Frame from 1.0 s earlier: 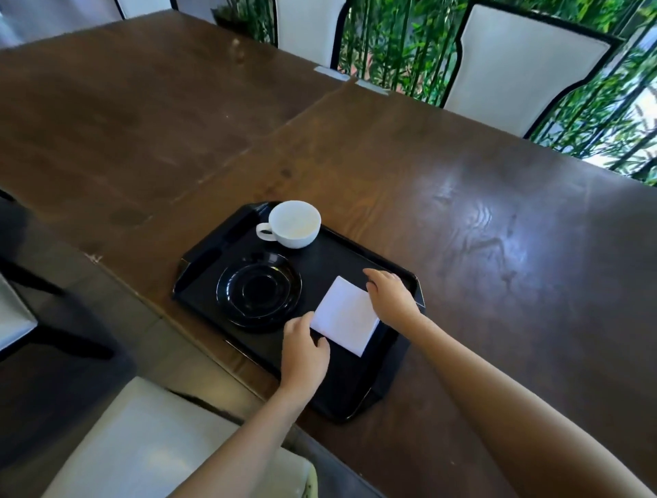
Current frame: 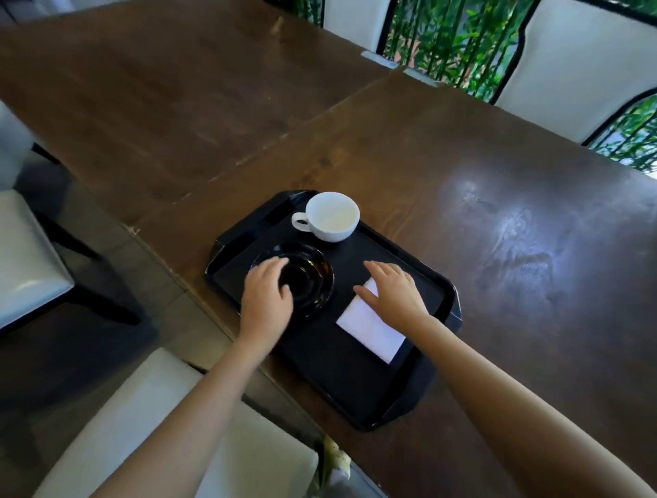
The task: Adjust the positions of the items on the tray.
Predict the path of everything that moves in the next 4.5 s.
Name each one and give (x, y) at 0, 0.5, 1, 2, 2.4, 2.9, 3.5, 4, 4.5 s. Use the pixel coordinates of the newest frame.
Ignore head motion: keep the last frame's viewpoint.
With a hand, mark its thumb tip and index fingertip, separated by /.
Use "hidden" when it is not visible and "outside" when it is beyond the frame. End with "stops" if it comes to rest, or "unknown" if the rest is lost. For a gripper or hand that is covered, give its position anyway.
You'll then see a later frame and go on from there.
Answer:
white cup: (332, 217) (332, 217) (332, 217) (356, 226) stops
left hand: (283, 281)/(283, 255) (259, 277)/(257, 253) (296, 230)/(281, 198) (330, 217)/(347, 212) (313, 217)/(322, 192) (274, 255)/(291, 239) (323, 219)/(334, 205) (327, 231)/(341, 216) (359, 312)/(367, 291)
right hand: (354, 284)/(365, 256) (326, 285)/(335, 251) (354, 233)/(370, 211) (358, 246)/(378, 228) (366, 254)/(385, 239) (327, 294)/(341, 264) (368, 236)/(382, 219) (366, 246)/(376, 219) (382, 312)/(388, 280)

